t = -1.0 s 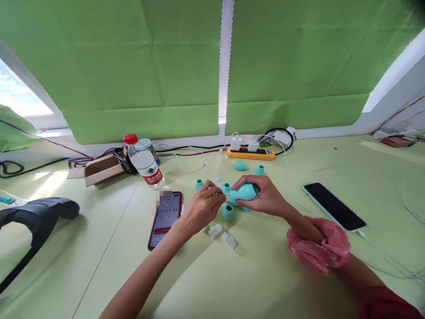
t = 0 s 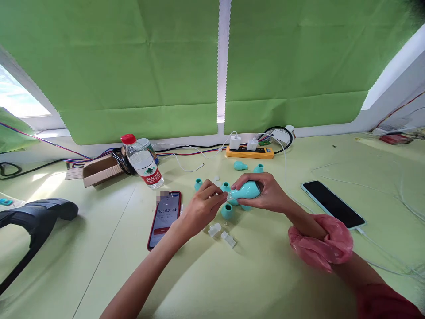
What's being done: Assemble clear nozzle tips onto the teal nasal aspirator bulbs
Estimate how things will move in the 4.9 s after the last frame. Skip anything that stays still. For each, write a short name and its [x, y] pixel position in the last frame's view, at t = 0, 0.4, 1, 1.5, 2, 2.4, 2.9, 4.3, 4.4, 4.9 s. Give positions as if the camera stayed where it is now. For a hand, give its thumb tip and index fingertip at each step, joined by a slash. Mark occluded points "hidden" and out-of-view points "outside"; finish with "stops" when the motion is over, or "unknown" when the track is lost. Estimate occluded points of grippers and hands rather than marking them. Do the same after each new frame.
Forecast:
teal aspirator bulb: [248, 191] [251, 196] [253, 190] [249, 195] [249, 193] [248, 194] [245, 193] [243, 194] [242, 192] [237, 210]
clear plastic nozzle: [230, 198] [230, 203] [234, 206] [237, 216] [235, 212] [230, 210] [228, 211] [224, 205] [221, 200] [222, 212]
left hand: [226, 199]/[230, 200] [228, 206]/[230, 211] [228, 208]/[235, 207] [234, 216]/[234, 219] [229, 210]/[230, 217] [218, 197]/[222, 197] [228, 206]/[233, 209] [216, 194]/[219, 196] [217, 187]/[221, 193] [229, 197]/[224, 222]
right hand: [240, 201]/[238, 192] [243, 208]/[239, 199] [246, 210]/[243, 195] [249, 216]/[239, 202] [248, 212]/[239, 198] [243, 213]/[235, 199] [241, 212]/[235, 198] [237, 209]/[236, 195] [231, 205]/[234, 192] [234, 215]/[235, 209]

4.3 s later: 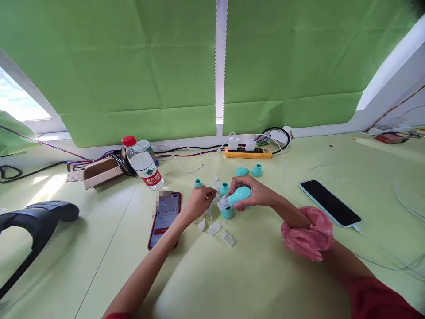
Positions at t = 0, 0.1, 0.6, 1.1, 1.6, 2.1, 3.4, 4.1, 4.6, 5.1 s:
teal aspirator bulb: [241, 193] [240, 192] [235, 208] [264, 181] hidden hidden [263, 186] stops
teal aspirator bulb: [227, 213] [227, 213] [227, 213] [227, 213] [227, 213] [227, 213] [227, 213] [227, 213] [236, 185] [229, 188]
teal aspirator bulb: [224, 189] [224, 189] [224, 189] [224, 189] [224, 189] [224, 189] [228, 176] stops
teal aspirator bulb: hidden hidden hidden [234, 198] [234, 198] [239, 192] [226, 187] [240, 179] stops
teal aspirator bulb: hidden hidden [248, 190] [248, 190] [248, 190] [248, 193] hidden hidden hidden [255, 195]
left hand: [215, 194]/[219, 196] [216, 187]/[220, 193] [227, 196]/[222, 221] [219, 216]/[213, 214] [219, 211]/[223, 203] [221, 199]/[217, 198] [214, 199]/[221, 186] [218, 197]/[224, 191] [228, 204]/[228, 203] [208, 219]/[207, 207]
right hand: [235, 208]/[234, 194] [229, 204]/[232, 192] [232, 213]/[233, 207] [260, 183]/[261, 175] [245, 208]/[244, 190] [238, 195]/[237, 187] [228, 192]/[225, 184] [233, 188]/[233, 175] [232, 188]/[231, 181] [212, 196]/[209, 192]

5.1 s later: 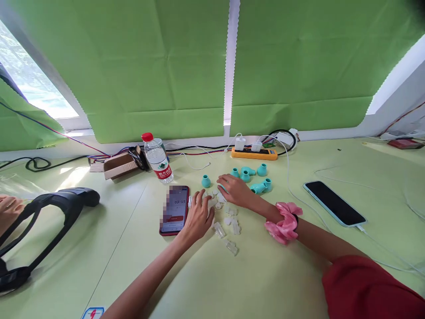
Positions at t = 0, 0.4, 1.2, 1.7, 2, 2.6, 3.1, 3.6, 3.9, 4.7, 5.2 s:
teal aspirator bulb: [254, 190] [254, 190] [254, 190] [254, 190] [254, 190] [253, 187] [270, 198] [301, 204] [301, 204] [272, 191] [264, 181]
pile of clear nozzle parts: [224, 220] [226, 225] [231, 220] [237, 209] [237, 212] [234, 207] [238, 204] [237, 201] [237, 206] stops
left hand: [214, 209]/[213, 199] [218, 223]/[216, 210] [227, 234]/[226, 214] [236, 212]/[234, 197] [229, 212]/[233, 202] [231, 218]/[233, 203] [233, 216]/[234, 208] [232, 210]/[235, 211] [235, 216]/[241, 216] [234, 211]/[235, 211] [229, 200]/[227, 199]
right hand: [218, 188]/[215, 186] [205, 207]/[200, 201] [228, 216]/[220, 209] [237, 226]/[233, 205] [236, 228]/[231, 207] [237, 209]/[234, 209] [248, 208]/[246, 211] [244, 204]/[247, 201] [307, 185]/[299, 182] [272, 196]/[276, 190] [235, 198]/[234, 199]

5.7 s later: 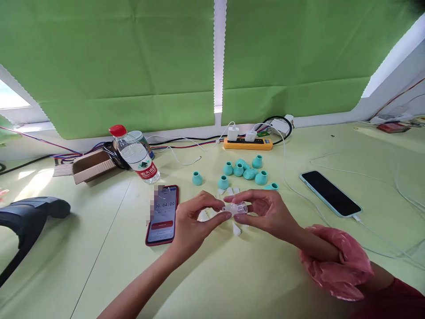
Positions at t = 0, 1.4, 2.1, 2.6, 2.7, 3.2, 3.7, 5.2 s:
clear plastic nozzle: [236, 209] [239, 201] [233, 206] [226, 206] [226, 206] [230, 211] [231, 208] [212, 197]
left hand: [229, 216]/[226, 212] [226, 212]/[237, 194] [228, 214]/[234, 210] [232, 213]/[229, 204] [234, 215]/[229, 205] [227, 211]/[223, 208] [227, 208]/[223, 206] [219, 196]/[215, 186]
right hand: [237, 220]/[235, 207] [235, 211]/[234, 194] [231, 212]/[228, 209] [231, 212]/[227, 209] [230, 213]/[227, 210] [227, 218]/[224, 211] [227, 214]/[226, 206] [229, 188]/[234, 182]

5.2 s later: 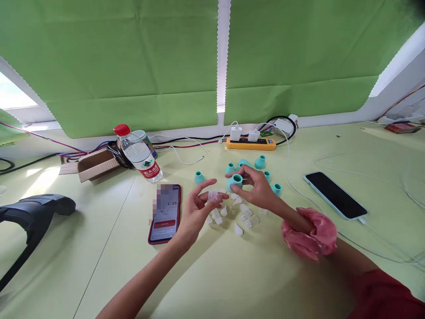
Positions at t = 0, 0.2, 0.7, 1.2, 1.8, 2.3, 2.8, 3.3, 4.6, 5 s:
teal aspirator bulb: [234, 183] [241, 198] [231, 213] [231, 214] [232, 217] [233, 223] [228, 205] [196, 204] [211, 218] [211, 201]
clear plastic nozzle: [214, 197] [211, 193] [211, 209] [215, 210] [218, 218] [215, 205] [212, 191] [196, 184] [225, 212] [223, 193]
translucent soft nozzle tip: hidden hidden hidden hidden hidden hidden hidden hidden [236, 207] [234, 185]
left hand: [222, 196]/[218, 187] [212, 188]/[207, 189] [201, 196]/[207, 206] [211, 197]/[198, 218] [215, 204]/[200, 224] [218, 212]/[204, 228] [216, 191]/[215, 194] [191, 184]/[205, 181] [230, 219]/[233, 219] [220, 203]/[228, 190]
right hand: [232, 188]/[237, 183] [231, 206]/[229, 198] [221, 218]/[220, 208] [228, 212]/[220, 206] [221, 239]/[223, 221] [223, 247]/[220, 228] [216, 223]/[214, 194] [232, 192]/[232, 189] [240, 214]/[230, 211] [235, 190]/[233, 187]

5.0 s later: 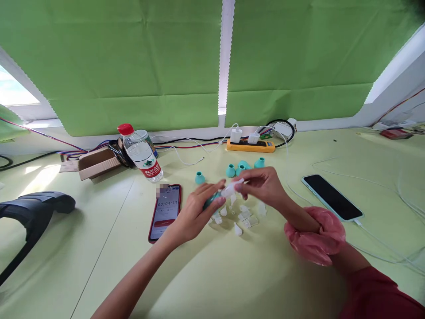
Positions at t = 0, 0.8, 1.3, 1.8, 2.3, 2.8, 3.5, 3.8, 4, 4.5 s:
teal aspirator bulb: [212, 199] [236, 183] [236, 183] [236, 183] hidden hidden hidden hidden hidden hidden
clear plastic nozzle: [226, 191] [236, 176] stops
translucent soft nozzle tip: [237, 183] [238, 171] stops
left hand: [222, 201]/[230, 189] [208, 210]/[216, 206] [208, 202]/[209, 202] [211, 200]/[213, 201] [213, 193]/[209, 189] [218, 199]/[221, 197] [220, 200]/[225, 193] [220, 201]/[227, 194] [220, 201]/[230, 191] [221, 202]/[219, 185]
right hand: [237, 189]/[235, 187] [235, 171]/[236, 173] [234, 179]/[233, 174] unknown

